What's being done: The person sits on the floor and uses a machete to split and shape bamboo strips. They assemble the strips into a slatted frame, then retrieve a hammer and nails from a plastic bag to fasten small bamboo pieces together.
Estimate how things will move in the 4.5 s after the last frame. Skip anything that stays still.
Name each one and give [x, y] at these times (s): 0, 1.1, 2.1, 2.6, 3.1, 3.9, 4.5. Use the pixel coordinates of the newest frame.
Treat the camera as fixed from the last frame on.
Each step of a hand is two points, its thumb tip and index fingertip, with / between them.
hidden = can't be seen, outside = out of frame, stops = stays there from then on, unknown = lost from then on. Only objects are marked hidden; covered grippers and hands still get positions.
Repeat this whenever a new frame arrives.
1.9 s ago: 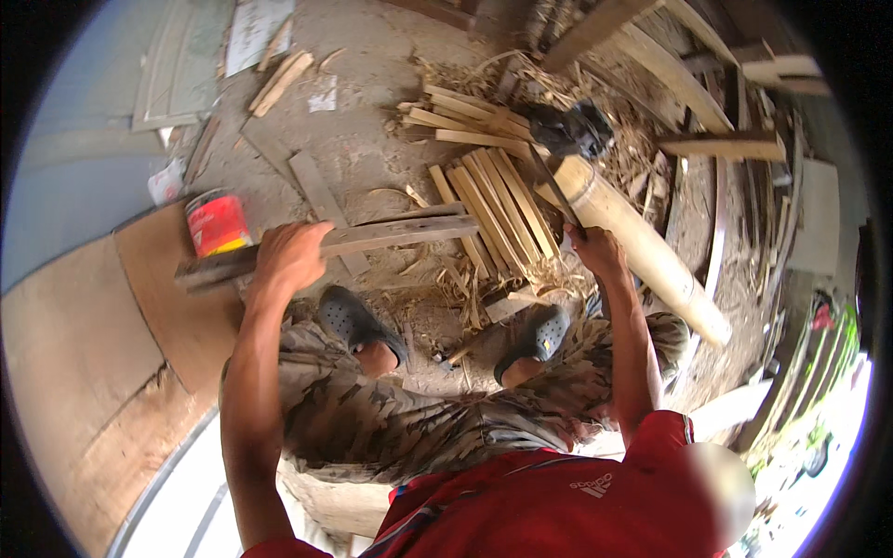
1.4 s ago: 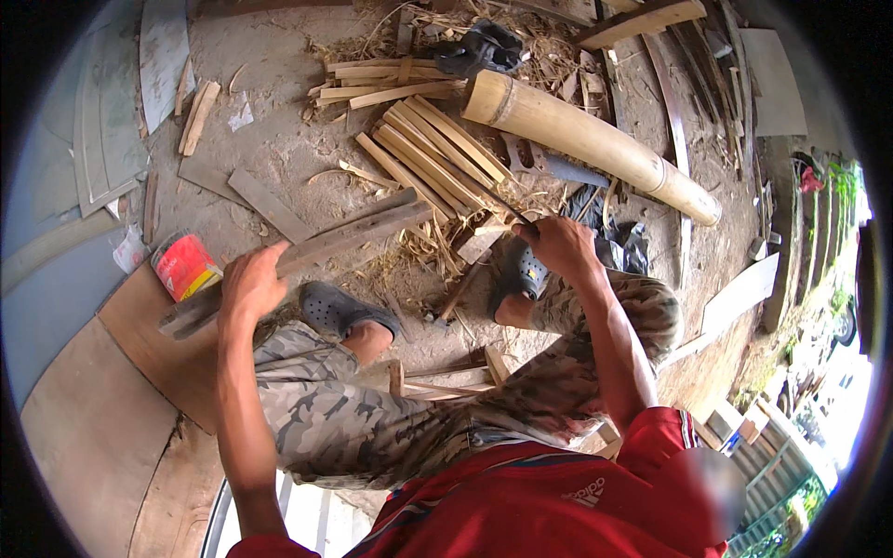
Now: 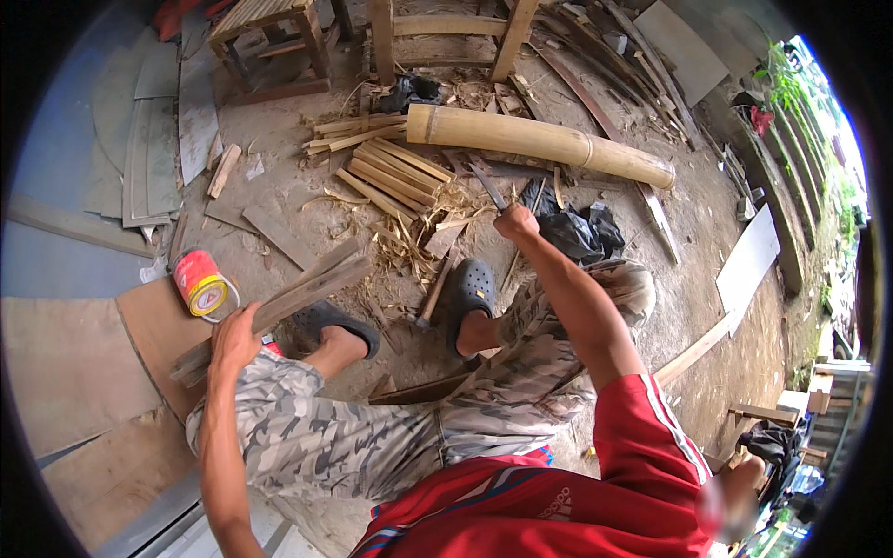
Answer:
long dark wooden batten: [279, 308] [305, 285] [388, 253] [310, 273] stops
brown wooden batten: [279, 293] [308, 279] [392, 252] [357, 268] [316, 257] stops
machete: [490, 186] [490, 208] [492, 228] stops
black plastic bag of nails: [541, 202] [541, 202] [530, 195] [449, 176] [384, 300] [401, 295] [430, 309]
left hand: [257, 334]/[255, 303] [280, 326]/[284, 297] [349, 283]/[356, 260] [387, 256]/[375, 252] [332, 284]/[373, 259] [335, 281]/[386, 263] [391, 321]/[414, 299]
right hand: [503, 220]/[506, 217] [489, 236]/[494, 240] [545, 196]/[549, 193] [450, 201]/[457, 197] [391, 379]/[395, 363] [411, 311]/[393, 292] [426, 324]/[403, 293]

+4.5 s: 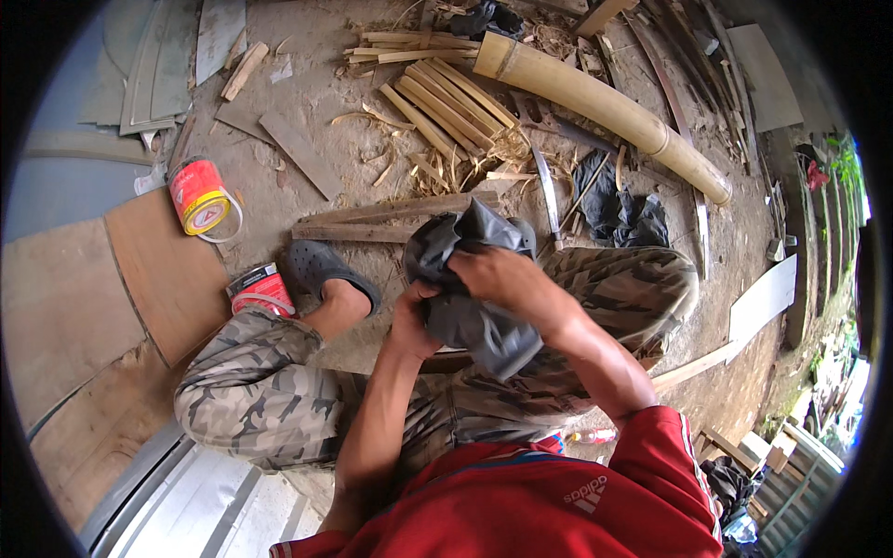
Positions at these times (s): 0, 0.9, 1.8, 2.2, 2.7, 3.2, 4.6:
black plastic bag of nails: [472, 279] [434, 282] [437, 283] [439, 283] [442, 280] [451, 277] [610, 236]
left hand: [425, 287]/[455, 263] [353, 276]/[398, 232] [351, 281]/[400, 237] [342, 277]/[395, 240] [361, 270]/[410, 232] [396, 259]/[440, 234] [505, 231]/[508, 247]
right hand: [471, 305]/[448, 259] [474, 301]/[458, 245] [468, 308]/[451, 248] [457, 303]/[443, 266] [464, 273]/[452, 257] [471, 262]/[467, 249] [612, 239]/[615, 240]

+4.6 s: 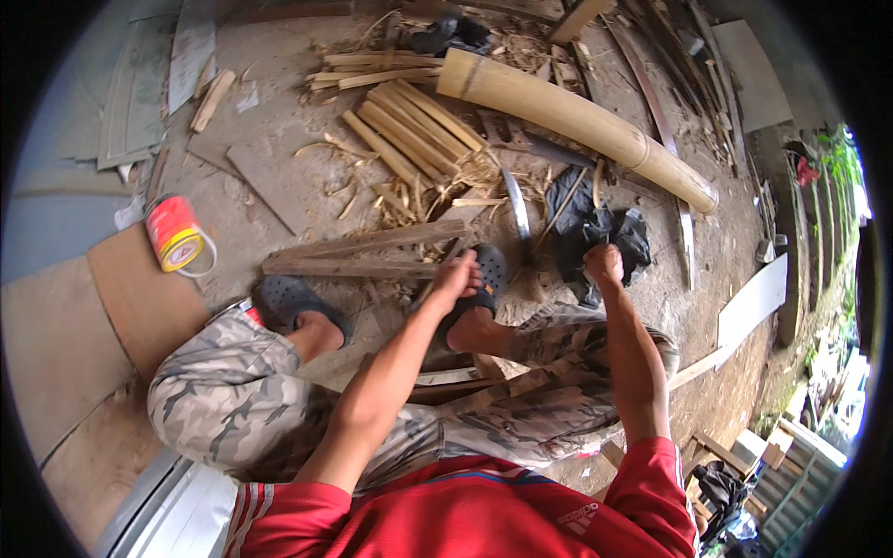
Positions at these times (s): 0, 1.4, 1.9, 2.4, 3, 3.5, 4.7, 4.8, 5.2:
long dark wooden batten: [356, 268] [356, 268] [343, 257] [315, 235] [307, 251] [318, 249] [328, 250] [331, 249] [355, 257]
brown wooden batten: [370, 243] [370, 243] [335, 219] [308, 200] [315, 225] [325, 226] [334, 232] [337, 231] [359, 240]
black plastic bag of nails: [586, 251] [570, 210] stops
left hand: [474, 252]/[479, 268] [350, 269]/[357, 272] [293, 242]/[317, 233] [272, 199]/[296, 193] [285, 212]/[300, 210] [276, 221]/[295, 220] [286, 225]/[306, 232] [285, 225]/[305, 229] [316, 230]/[329, 229]
right hand: [589, 254]/[592, 255] [418, 250]/[410, 227] [400, 240]/[402, 218] [377, 252]/[383, 224] [373, 253]/[368, 250] [357, 249]/[350, 236] [372, 251]/[369, 239] [372, 251]/[369, 239] [391, 266]/[392, 260]

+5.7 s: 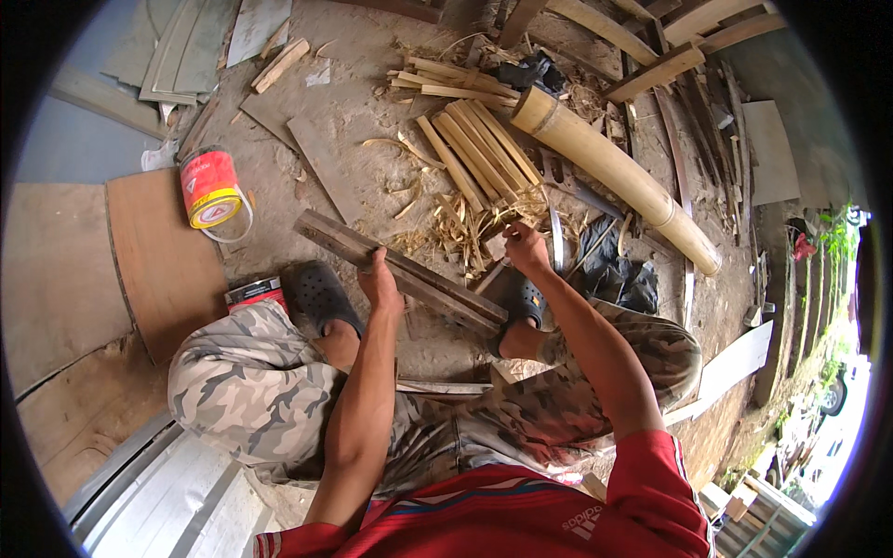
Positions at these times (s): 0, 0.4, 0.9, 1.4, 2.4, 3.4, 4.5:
long dark wooden batten: [402, 283] [394, 281] [393, 280] [437, 257] [394, 196] [378, 179] [376, 181]
brown wooden batten: [407, 269] [400, 269] [400, 265] [427, 257] [384, 200] [369, 185] [348, 189]
left hand: [381, 246]/[374, 249] [377, 249]/[384, 248] [378, 228]/[381, 239] [386, 252]/[396, 260] [365, 239]/[350, 242] [406, 237]/[391, 236] [372, 268]/[364, 276]
right hand: [510, 238]/[504, 232] [420, 289]/[432, 288] [404, 313]/[422, 299] [428, 286]/[454, 273] [392, 226]/[416, 210] [391, 211]/[403, 199] [391, 203]/[400, 207]

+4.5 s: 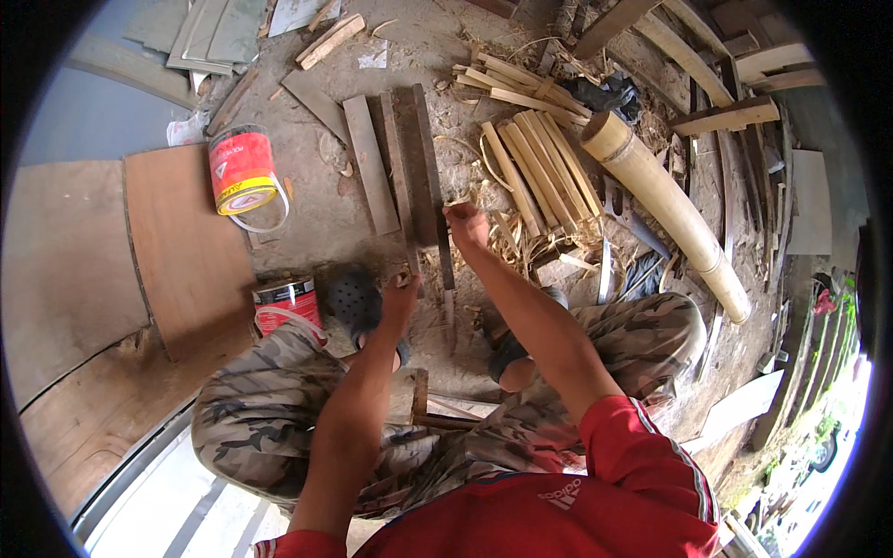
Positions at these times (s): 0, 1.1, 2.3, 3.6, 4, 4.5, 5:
long dark wooden batten: [434, 186] [434, 186] [434, 186] [438, 188] [428, 126] [430, 113] [430, 113]
brown wooden batten: [400, 188] [395, 185] [398, 180] [382, 149] [382, 149] [380, 148] [369, 134]
pale bamboo strip: [512, 179] [506, 172] [516, 180] [455, 198] [454, 175] [410, 195] [401, 163]
left hand: [415, 275]/[404, 279] [424, 272]/[420, 275] [406, 266]/[410, 266] [452, 266]/[460, 277] [440, 205]/[445, 217] [373, 241]/[355, 233] [390, 217]/[373, 221]
right hand: [444, 209]/[452, 214] [512, 208]/[507, 201] [522, 225]/[535, 225] [485, 247]/[496, 235] [495, 226]/[505, 213] [464, 219]/[467, 207] [452, 195]/[461, 185]

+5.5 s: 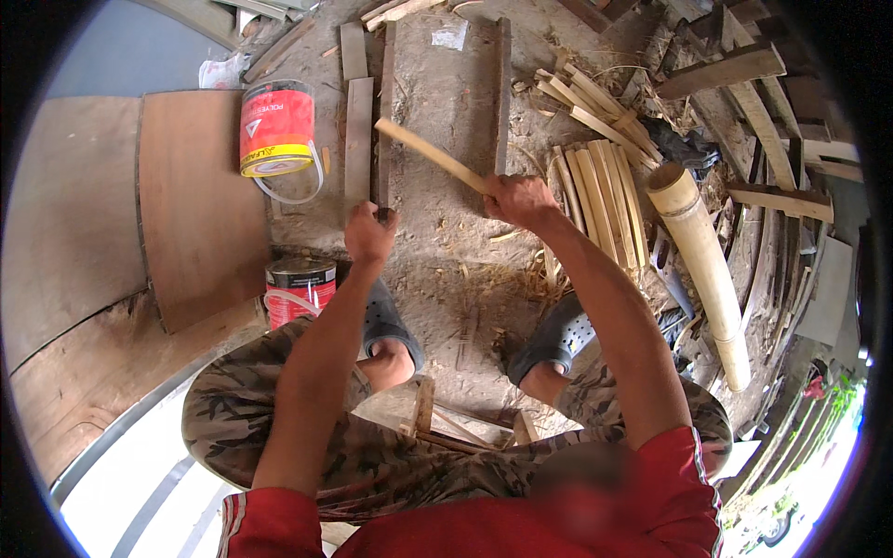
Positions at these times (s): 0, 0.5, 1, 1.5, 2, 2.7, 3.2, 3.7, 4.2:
brown wooden batten: [385, 119] [394, 118] [444, 124] [443, 117] [437, 114] [436, 111] stops
pale bamboo strip: [438, 158] [445, 174] [461, 145] [456, 175] [486, 180] [471, 212] [467, 213] [483, 217] [486, 218]
left hand: [395, 212]/[374, 207] [409, 216]/[394, 206] [423, 224]/[408, 214] [416, 215]/[401, 212] [423, 211]/[404, 204] [419, 210]/[401, 196] [414, 210]/[396, 192] [411, 201]/[409, 201] [409, 204]/[402, 200]
right hand: [491, 197]/[496, 186] [505, 202]/[506, 188] [503, 196]/[514, 185] [509, 212]/[513, 198] [537, 219]/[541, 210] [530, 229]/[521, 212] [529, 203]/[526, 193] [432, 185]/[435, 177] [418, 197]/[423, 191]

